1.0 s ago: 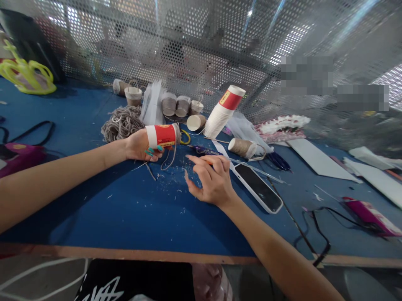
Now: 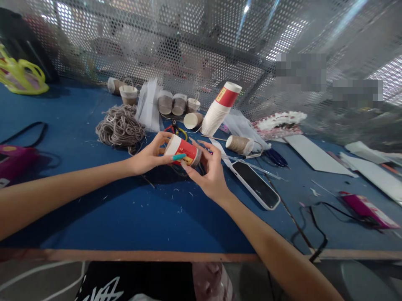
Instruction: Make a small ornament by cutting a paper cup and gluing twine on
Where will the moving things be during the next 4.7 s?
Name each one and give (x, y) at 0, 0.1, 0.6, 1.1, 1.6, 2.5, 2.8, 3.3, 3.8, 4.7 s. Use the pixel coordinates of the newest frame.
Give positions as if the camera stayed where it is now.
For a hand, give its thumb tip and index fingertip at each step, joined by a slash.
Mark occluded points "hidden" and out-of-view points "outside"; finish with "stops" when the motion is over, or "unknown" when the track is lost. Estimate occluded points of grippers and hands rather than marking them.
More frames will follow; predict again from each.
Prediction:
red and white paper cup with twine attached: (183, 151) (180, 149) (173, 144) (171, 144) (171, 144) (170, 141) (169, 139) (171, 144) (162, 132) (167, 137)
left hand: (177, 158)/(174, 138) (175, 151)/(171, 140) (170, 139)/(162, 139) (170, 138)/(161, 138) (169, 138)/(161, 138) (165, 134)/(162, 134) (165, 134)/(160, 130) (171, 147)/(163, 137) (162, 129)/(152, 130) (169, 147)/(160, 131)
right hand: (183, 167)/(201, 142) (182, 169)/(200, 141) (188, 172)/(187, 155) (188, 171)/(188, 153) (187, 174)/(189, 173) (189, 172)/(186, 164) (190, 168)/(197, 156) (183, 178)/(193, 146) (199, 158)/(196, 158) (199, 156)/(196, 160)

